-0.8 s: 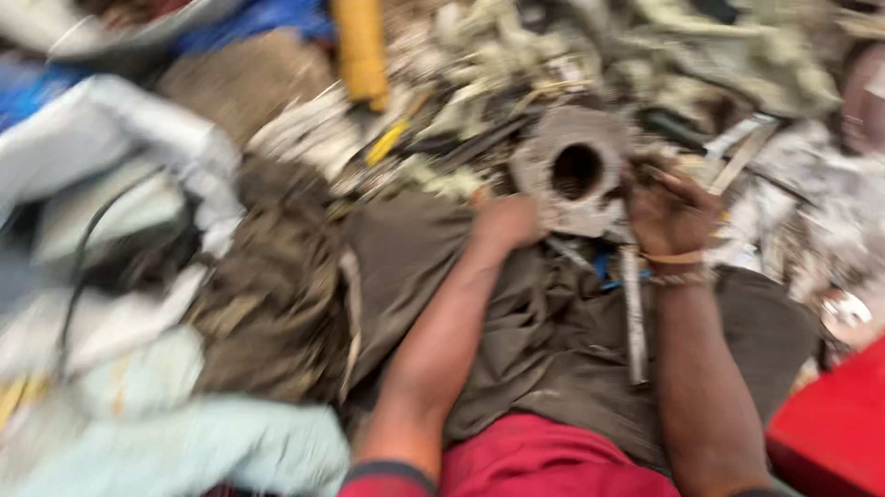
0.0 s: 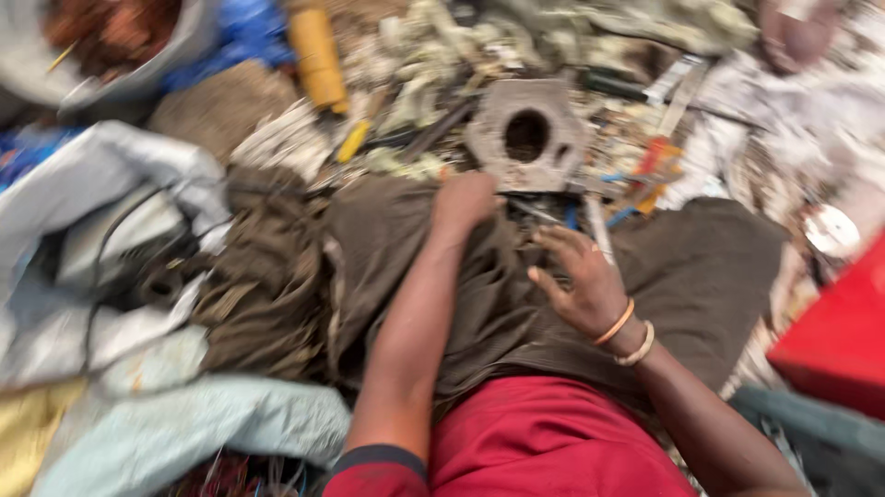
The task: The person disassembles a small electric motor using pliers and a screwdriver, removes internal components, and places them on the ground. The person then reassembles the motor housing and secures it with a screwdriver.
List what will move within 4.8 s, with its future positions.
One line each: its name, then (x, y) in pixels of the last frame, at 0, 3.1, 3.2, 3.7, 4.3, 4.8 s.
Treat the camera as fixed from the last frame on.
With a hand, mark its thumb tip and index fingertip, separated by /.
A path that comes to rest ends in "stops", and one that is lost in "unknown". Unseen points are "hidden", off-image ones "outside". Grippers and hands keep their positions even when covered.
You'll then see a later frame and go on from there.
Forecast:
fan motor with blue blades and wire frame: hidden hidden outside (535, 95) (514, 86) (524, 97)
black wire bundle with yellow tape: hidden hidden (683, 17) (550, 124) (522, 86) (548, 104)
left hand: (500, 202)/(485, 196) (485, 131)/(459, 132) (480, 113)/(454, 116) (539, 131)/(538, 114) (547, 89)/(526, 87) (554, 109)/(530, 127)

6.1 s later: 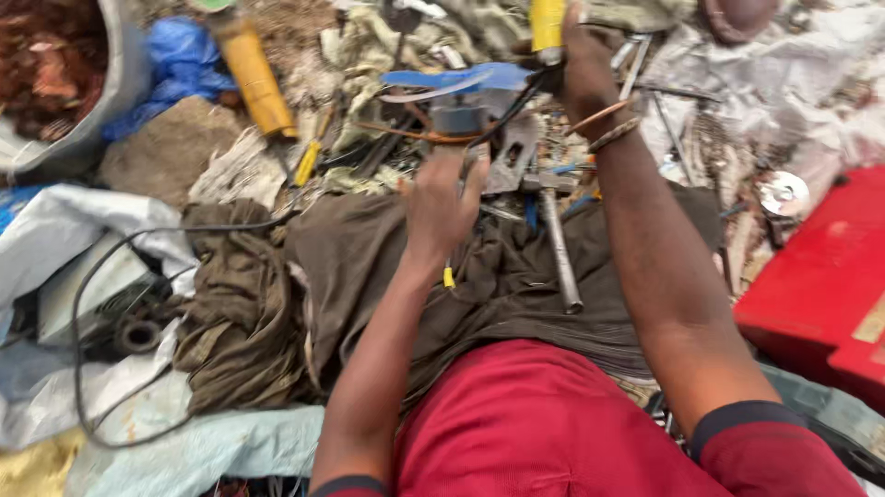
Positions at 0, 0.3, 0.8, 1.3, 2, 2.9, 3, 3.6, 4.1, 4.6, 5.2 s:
blue-handled cutting pliers: (586, 193) (586, 193) (586, 193) (586, 193) (594, 176) (685, 140) (632, 189) (549, 218) (543, 168) (531, 154) (521, 155)
black wire bundle with yellow tape: (451, 255) (467, 286) (473, 302) (455, 273) (447, 262) (454, 261) (454, 261) (454, 261) (446, 267) stops
left hand: (487, 173)/(471, 177) (520, 120)/(518, 108) (529, 116)/(524, 129) (490, 219)/(473, 225) (463, 183)/(453, 181) (504, 204)/(482, 179) (548, 232)/(525, 189) (516, 211)/(528, 209) (460, 190)/(446, 183) (449, 182)/(453, 189) (448, 184)/(457, 193)
right hand: (573, 11)/(533, 21) (574, 1)/(540, 23) outside outside/(530, 6) (604, 160)/(640, 146) (741, 120)/(753, 126) (686, 151)/(698, 152) (543, 313)/(530, 242) (589, 186)/(580, 137) (591, 156)/(563, 120) (566, 155)/(540, 123)

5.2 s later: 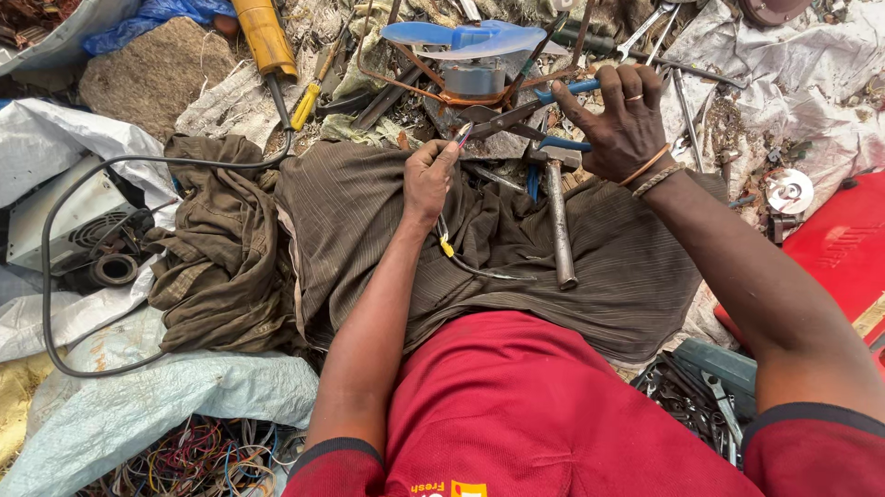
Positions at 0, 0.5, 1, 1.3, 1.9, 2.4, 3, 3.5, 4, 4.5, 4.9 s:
blue-handled cutting pliers: (532, 117) (530, 119) (532, 125) (606, 99) (683, 66) (697, 105) (699, 119) stops
black wire bundle with yellow tape: (444, 235) (443, 235) (443, 233) (366, 268) (217, 486) hidden hidden hidden hidden hidden hidden
hammer with steel pipe handle: (559, 215) (559, 215) (559, 215) (559, 215) (559, 215) (559, 215) (559, 215) (559, 215) (559, 215) (567, 189) (575, 216)
left hand: (452, 144)/(460, 155) (452, 143)/(462, 156) (449, 138)/(456, 151) (262, 275)/(243, 251) (119, 486)/(98, 490) (202, 358)/(191, 359) (389, 327)/(376, 331) (393, 323)/(378, 327) (390, 323)/(375, 327) (387, 321)/(369, 326) (387, 311)/(373, 313)
right hand: (578, 125)/(555, 86) (596, 127)/(564, 87) (599, 147)/(572, 93) (628, 130)/(656, 80) (667, 115)/(733, 68) (655, 135)/(702, 97) (514, 199)/(521, 201) (512, 194)/(522, 196) (515, 184)/(524, 186) (506, 200)/(509, 197) (523, 195)/(517, 187)

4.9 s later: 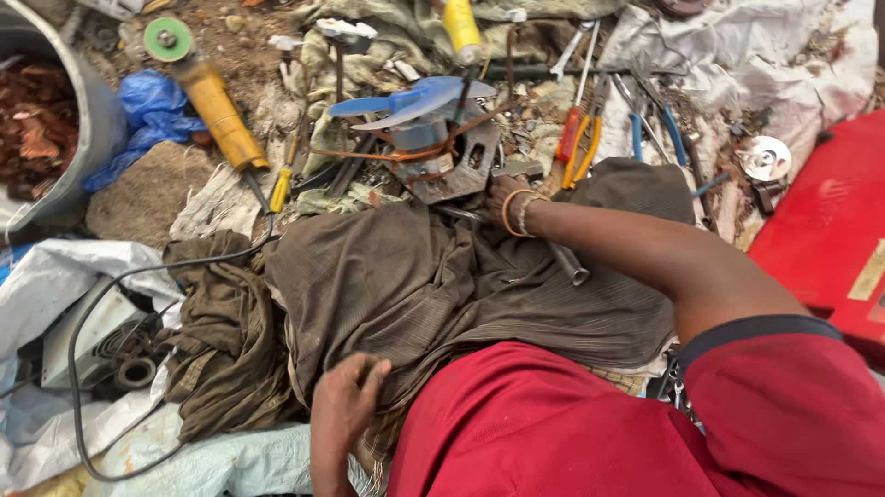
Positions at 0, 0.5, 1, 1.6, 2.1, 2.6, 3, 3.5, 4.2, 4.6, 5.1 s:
blue-handled screwdriver: hidden (529, 210) (474, 196) (473, 189) (470, 191) (469, 192) (470, 186) (474, 188) (456, 178) (459, 172) (486, 195)
left hand: (386, 361)/(375, 364) (363, 151)/(349, 144) (380, 148)/(377, 145) (390, 145)/(390, 144) (392, 146)/(393, 147) (392, 147)/(391, 147) (395, 148)/(395, 152) (402, 150)/(401, 157) (393, 141)/(391, 142) (388, 135)/(386, 136) (384, 141)/(382, 146)
right hand: (505, 219)/(499, 213) (524, 220)/(521, 210) (479, 213)/(476, 194) (481, 210)/(473, 190) (479, 211)/(471, 192) (473, 212)/(463, 191) (468, 209)/(460, 191) (470, 212)/(452, 190) (457, 192)/(459, 185) (467, 193)/(472, 191) (481, 206)/(486, 193)

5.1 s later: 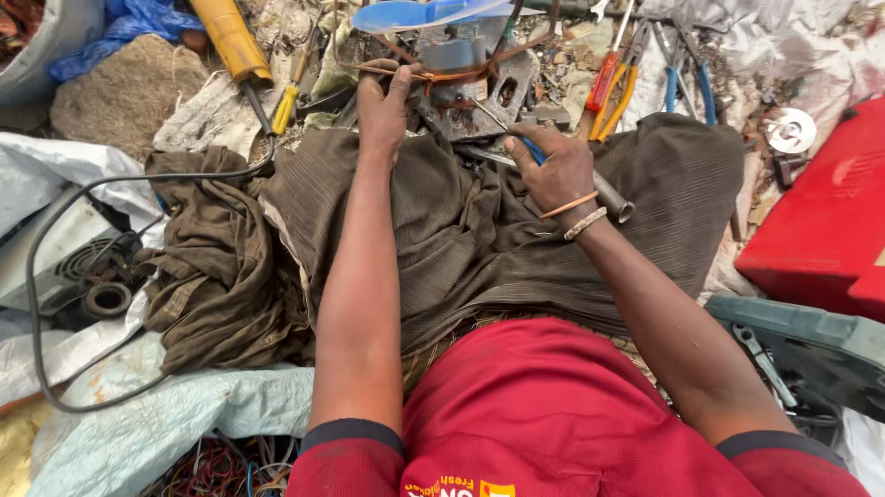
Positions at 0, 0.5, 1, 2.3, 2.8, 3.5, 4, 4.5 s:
fan motor with blue blades and wire frame: (451, 52) (452, 56) (452, 60) (451, 57) (449, 64) (453, 62) stops
blue-handled screwdriver: (514, 134) (500, 144) (494, 143) (504, 141) (505, 148) (485, 156) (467, 117) (501, 151)
left hand: (406, 63)/(401, 71) (404, 71)/(399, 75) (404, 73)/(390, 95) (467, 112)/(424, 65) (446, 106)/(425, 71) (467, 120)/(429, 69) stops
right hand: (511, 144)/(516, 130) (500, 154)/(504, 133) (499, 156)/(498, 134) (504, 150)/(505, 134) (503, 157)/(506, 140) (488, 166)/(487, 152) (479, 141)/(476, 124) (500, 163)/(502, 143)

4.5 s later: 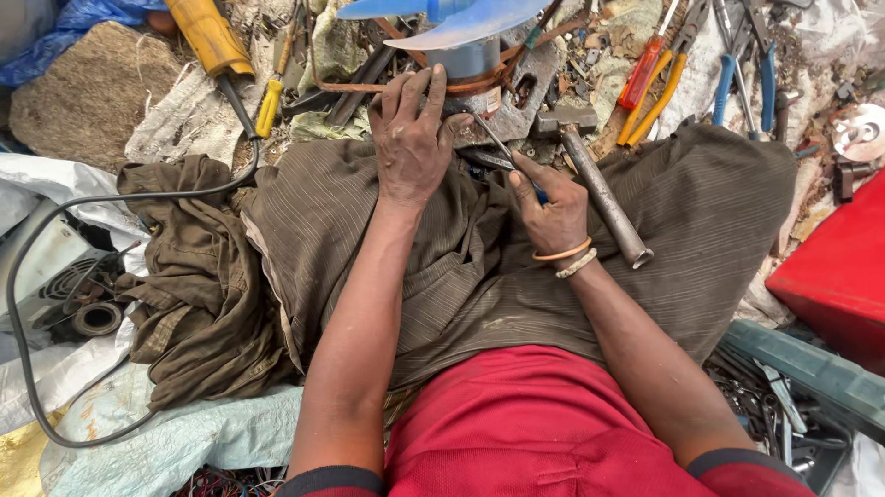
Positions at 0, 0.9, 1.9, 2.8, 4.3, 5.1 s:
fan motor with blue blades and wire frame: (466, 58) (462, 55) (468, 44) (465, 39) outside outside
blue-handled screwdriver: (514, 162) (501, 148) hidden (506, 132) (498, 52) (494, 45)
left hand: (473, 125)/(436, 67) (482, 127)/(438, 63) (477, 111)/(439, 43) (485, 111)/(440, 42) (464, 58)/outside (442, 51)/outside
right hand: (512, 175)/(516, 152) (507, 173)/(507, 146) (503, 113)/(509, 106) (516, 160)/(510, 124) (512, 88)/(494, 43) (521, 89)/(497, 41)

